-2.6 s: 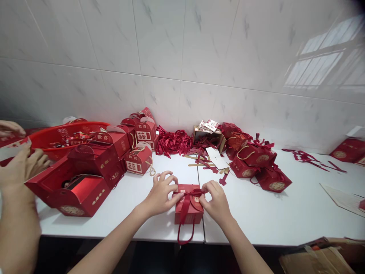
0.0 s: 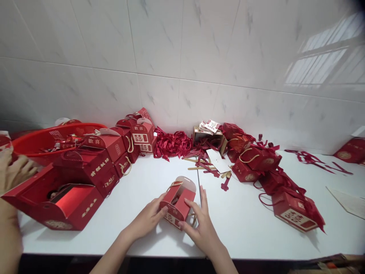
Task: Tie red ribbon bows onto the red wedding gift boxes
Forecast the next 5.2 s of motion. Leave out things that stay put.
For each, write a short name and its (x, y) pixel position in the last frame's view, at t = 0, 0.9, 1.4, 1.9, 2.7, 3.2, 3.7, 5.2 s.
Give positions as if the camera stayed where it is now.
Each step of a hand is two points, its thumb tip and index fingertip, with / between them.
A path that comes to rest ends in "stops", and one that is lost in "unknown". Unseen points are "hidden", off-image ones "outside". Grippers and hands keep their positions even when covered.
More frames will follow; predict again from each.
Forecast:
red gift box with gold handles: (178, 203) (190, 207) (192, 212) (192, 212) (192, 212) (192, 212) (192, 212) (184, 216)
red satin ribbon: hidden hidden (151, 230) (162, 266) (215, 258) (223, 253) (223, 253) (216, 240)
left hand: (168, 204)/(174, 190) (162, 159)/(159, 155) (151, 215)/(153, 219) (158, 250)/(165, 246) outside outside outside (193, 232)/(206, 207)
right hand: (181, 224)/(184, 202) (194, 225)/(197, 212) (175, 239)/(159, 247) (186, 260)/outside (234, 223)/(232, 218) (251, 216)/(250, 214) (251, 213)/(254, 214) (210, 217)/(211, 225)

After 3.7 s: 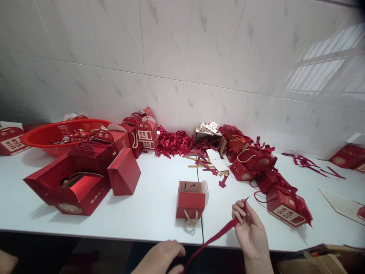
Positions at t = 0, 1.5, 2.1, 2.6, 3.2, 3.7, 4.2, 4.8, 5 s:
red gift box with gold handles: (191, 201) (184, 203) (184, 203) (184, 203) (185, 202) (184, 202) (181, 204) (188, 213) (189, 214)
red satin ribbon: (217, 235) (212, 223) (211, 224) (214, 230) (208, 221) (213, 233) (193, 212) stops
left hand: (176, 267)/(186, 261) (192, 218)/(204, 197) (190, 219)/(205, 200) (188, 223)/(204, 206) (184, 226)/(206, 204) (194, 219)/(201, 195) (171, 202)/(167, 188) (174, 203)/(174, 198) (176, 206)/(175, 200)
right hand: (244, 202)/(246, 204) (207, 203)/(208, 211) (203, 203)/(205, 210) (202, 208)/(197, 202) (218, 216)/(218, 217) (266, 257)/(263, 250) (186, 189)/(185, 189) (182, 194)/(192, 195) (183, 195)/(193, 196)

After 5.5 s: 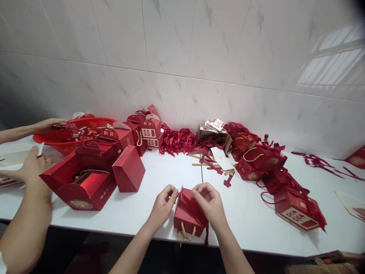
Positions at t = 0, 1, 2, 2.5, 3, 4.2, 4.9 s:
red satin ribbon: (197, 209) (194, 203) (193, 198) (190, 196) (192, 197) (192, 200) (193, 191)
left hand: (179, 191)/(177, 199) (182, 196)/(175, 196) (164, 203)/(160, 215) (166, 194)/(174, 197) (156, 175)/(156, 170) (155, 167)/(150, 167) (192, 167)/(190, 177)
right hand: (194, 191)/(199, 195) (204, 201)/(211, 204) (217, 211)/(222, 217) (219, 205)/(209, 203) (232, 192)/(232, 191) (238, 179)/(238, 176) (205, 173)/(203, 175)

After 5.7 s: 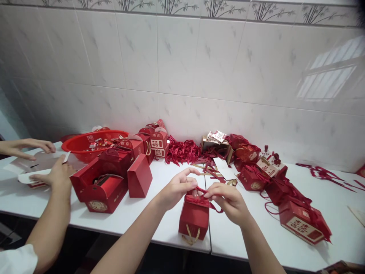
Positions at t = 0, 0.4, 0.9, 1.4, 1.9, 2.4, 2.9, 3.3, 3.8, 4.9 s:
red gift box with gold handles: (194, 216) (194, 216) (194, 216) (195, 213) (195, 213) (197, 217) (198, 219) (197, 219) (198, 215) (229, 193)
red satin ribbon: (198, 199) (200, 185) (196, 205) (195, 204) (196, 205) (195, 204) (200, 206) (201, 208) (199, 204) (232, 183)
left hand: (198, 184)/(198, 175) (193, 174)/(192, 164) (153, 205)/(151, 201) (189, 200)/(186, 198) (178, 195)/(178, 196) (194, 206)/(201, 212) (192, 211)/(200, 210) (198, 210)/(202, 215) (192, 200)/(190, 209) unknown
right hand: (213, 196)/(204, 198) (215, 190)/(207, 181) (244, 221)/(242, 230) (210, 207)/(210, 197) (211, 210)/(217, 214) (202, 205)/(200, 213) (201, 212)/(204, 214) (203, 219)/(205, 217) (214, 210)/(215, 211) (234, 201)/(238, 181)

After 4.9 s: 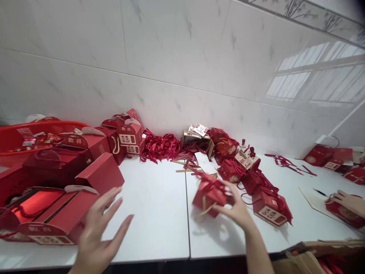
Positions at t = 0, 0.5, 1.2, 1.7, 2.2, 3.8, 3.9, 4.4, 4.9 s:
red gift box with gold handles: (210, 196) (235, 170) stops
red satin ribbon: (213, 185) (237, 158) stops
red gift box with red handles: (60, 217) (64, 222) (143, 232) (152, 220) (155, 216) (156, 221) (156, 223) (157, 222) (159, 220)
red satin ribbon: hidden hidden hidden hidden hidden (152, 171) (151, 173) (194, 182) (235, 239)
right hand: (216, 205)/(220, 181) (227, 167)/(250, 159) (181, 197)/(176, 197) (174, 192)/(169, 190) (156, 164)/(158, 161) (151, 173)/(152, 169) (151, 176)/(153, 171) (212, 193)/(209, 195) (231, 251)/(228, 243)

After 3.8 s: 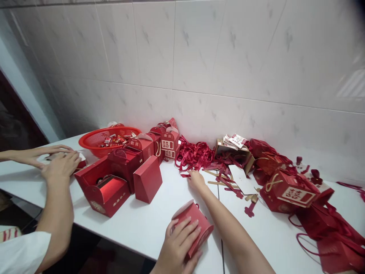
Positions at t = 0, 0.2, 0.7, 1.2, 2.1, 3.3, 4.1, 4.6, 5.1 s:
red satin ribbon: (186, 174) (185, 176) (230, 196) outside (219, 256) (223, 269) (219, 273) (218, 271) outside
left hand: (196, 252)/(202, 230) (196, 255)/(202, 232) (197, 250)/(203, 230) (195, 240)/(202, 223) (196, 242)/(204, 226) (195, 244)/(203, 224) stops
right hand: (186, 176)/(186, 172) (185, 179)/(187, 174) (254, 216)/(250, 217) outside (215, 237)/(217, 246) (217, 240)/(221, 252) (213, 245)/(218, 262) (212, 243)/(216, 259) unknown

